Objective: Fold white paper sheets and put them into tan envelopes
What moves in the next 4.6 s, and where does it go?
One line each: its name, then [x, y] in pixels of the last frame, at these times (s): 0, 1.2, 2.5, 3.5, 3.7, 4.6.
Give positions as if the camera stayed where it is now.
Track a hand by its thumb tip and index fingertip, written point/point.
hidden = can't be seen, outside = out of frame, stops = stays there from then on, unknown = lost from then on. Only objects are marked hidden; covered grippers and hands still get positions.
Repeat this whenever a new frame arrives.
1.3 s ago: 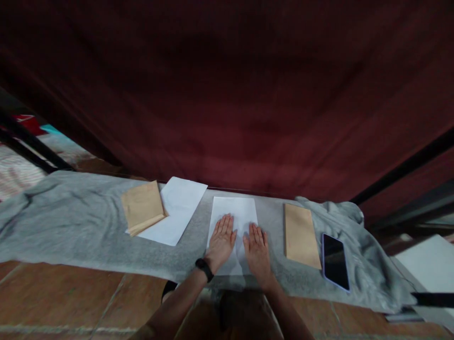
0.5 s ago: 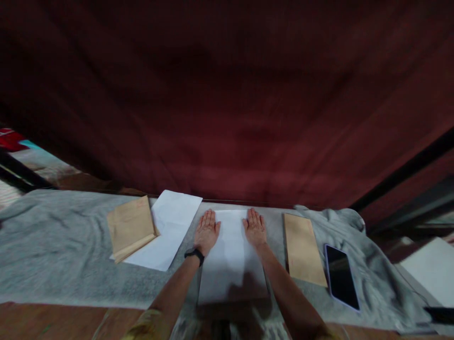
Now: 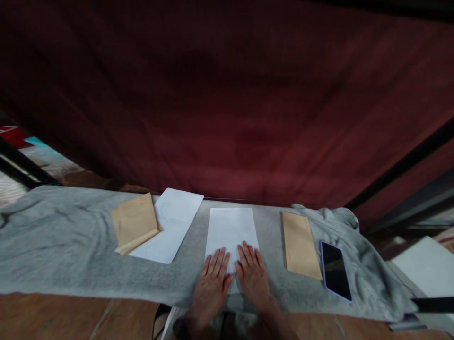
left hand: [228, 273]/[229, 253] [207, 303]/[225, 280] unknown
right hand: [240, 263]/[239, 247] [261, 273]/[261, 257] [261, 261]/[258, 264] [232, 247]/[232, 235] [237, 244]/[238, 231] [237, 243]/[238, 232]

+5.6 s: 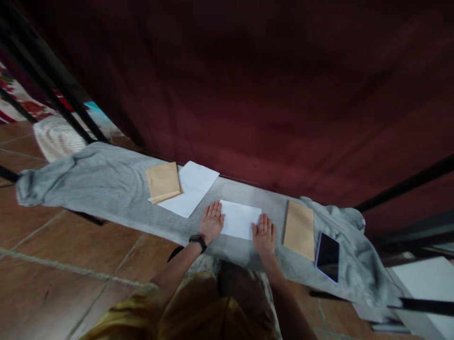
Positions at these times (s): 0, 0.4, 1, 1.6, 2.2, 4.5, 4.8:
left hand: [222, 217]/[221, 205] [239, 239]/[243, 224] [237, 249]/[234, 229] [232, 230]/[234, 218] [232, 213]/[229, 202] [217, 220]/[219, 204] [228, 220]/[229, 209]
right hand: [256, 228]/[262, 218] [240, 231]/[241, 220] [251, 240]/[257, 228] [238, 223]/[239, 213] [247, 218]/[253, 209] [263, 243]/[267, 234] [247, 224]/[245, 215]

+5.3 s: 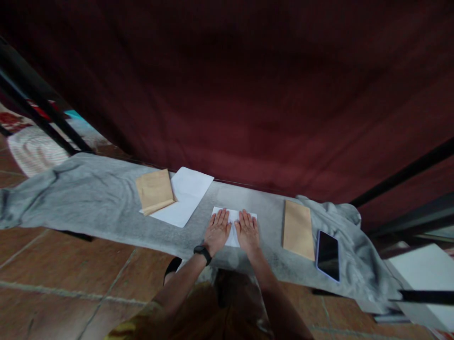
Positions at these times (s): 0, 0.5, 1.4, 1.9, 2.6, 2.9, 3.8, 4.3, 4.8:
left hand: [228, 225]/[228, 213] [238, 225]/[236, 214] [231, 225]/[233, 213] [221, 231]/[216, 217] [230, 249]/[232, 234] [226, 252]/[222, 235] [232, 226]/[235, 214] [232, 224]/[230, 212] [227, 226]/[222, 213]
right hand: [238, 224]/[241, 213] [244, 225]/[249, 214] [236, 227]/[238, 216] [250, 232]/[253, 220] [235, 248]/[237, 233] [245, 251]/[249, 235] [236, 224]/[236, 215] [242, 223]/[247, 212] [243, 233]/[248, 220]

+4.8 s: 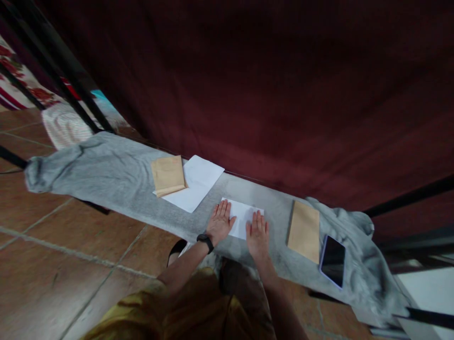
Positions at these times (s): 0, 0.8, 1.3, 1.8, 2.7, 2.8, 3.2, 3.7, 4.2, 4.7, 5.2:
left hand: [234, 217]/[229, 204] [246, 223]/[248, 214] [247, 219]/[251, 210] [235, 241]/[242, 227] [233, 246]/[242, 234] [233, 246]/[242, 235] [233, 247]/[241, 234] [220, 236]/[220, 220] [248, 225]/[245, 211] [232, 219]/[231, 206] [234, 220]/[232, 205]
right hand: [249, 226]/[254, 215] [234, 246]/[234, 234] [234, 246]/[235, 233] [236, 248]/[234, 236] [252, 216]/[256, 206] [256, 217]/[260, 207] [244, 228]/[247, 215] [242, 236]/[246, 223] [244, 236]/[246, 224] [243, 227]/[245, 217] [249, 217]/[255, 208]

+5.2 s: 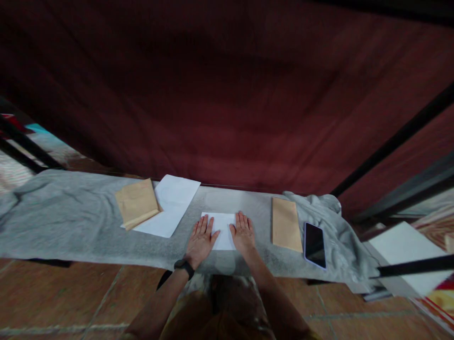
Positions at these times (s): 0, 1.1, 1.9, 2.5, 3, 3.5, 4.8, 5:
left hand: [217, 234]/[213, 219] [218, 248]/[214, 232] [223, 233]/[225, 220] [226, 231]/[225, 218] [227, 231]/[225, 219] [220, 230]/[215, 218] unknown
right hand: [232, 226]/[237, 215] [234, 249]/[236, 233] [227, 229]/[225, 221] [230, 227]/[231, 216] [240, 240]/[244, 226] [230, 248]/[235, 234] [249, 228]/[246, 224] [241, 236]/[237, 233]

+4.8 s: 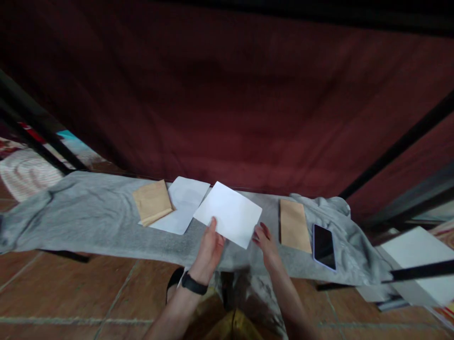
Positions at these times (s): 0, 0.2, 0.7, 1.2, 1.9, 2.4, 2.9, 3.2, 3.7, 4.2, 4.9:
white paper sheet: [231, 222] [231, 221] [232, 234] stops
right hand: [258, 225]/[254, 222] [251, 233]/[246, 231] [253, 239]/[257, 228] [234, 230]/[232, 222] [246, 230]/[251, 219] [238, 238]/[237, 226] [246, 251]/[248, 234] [248, 250]/[251, 234] [238, 246]/[239, 232] [235, 229]/[234, 220] [248, 232]/[252, 221]

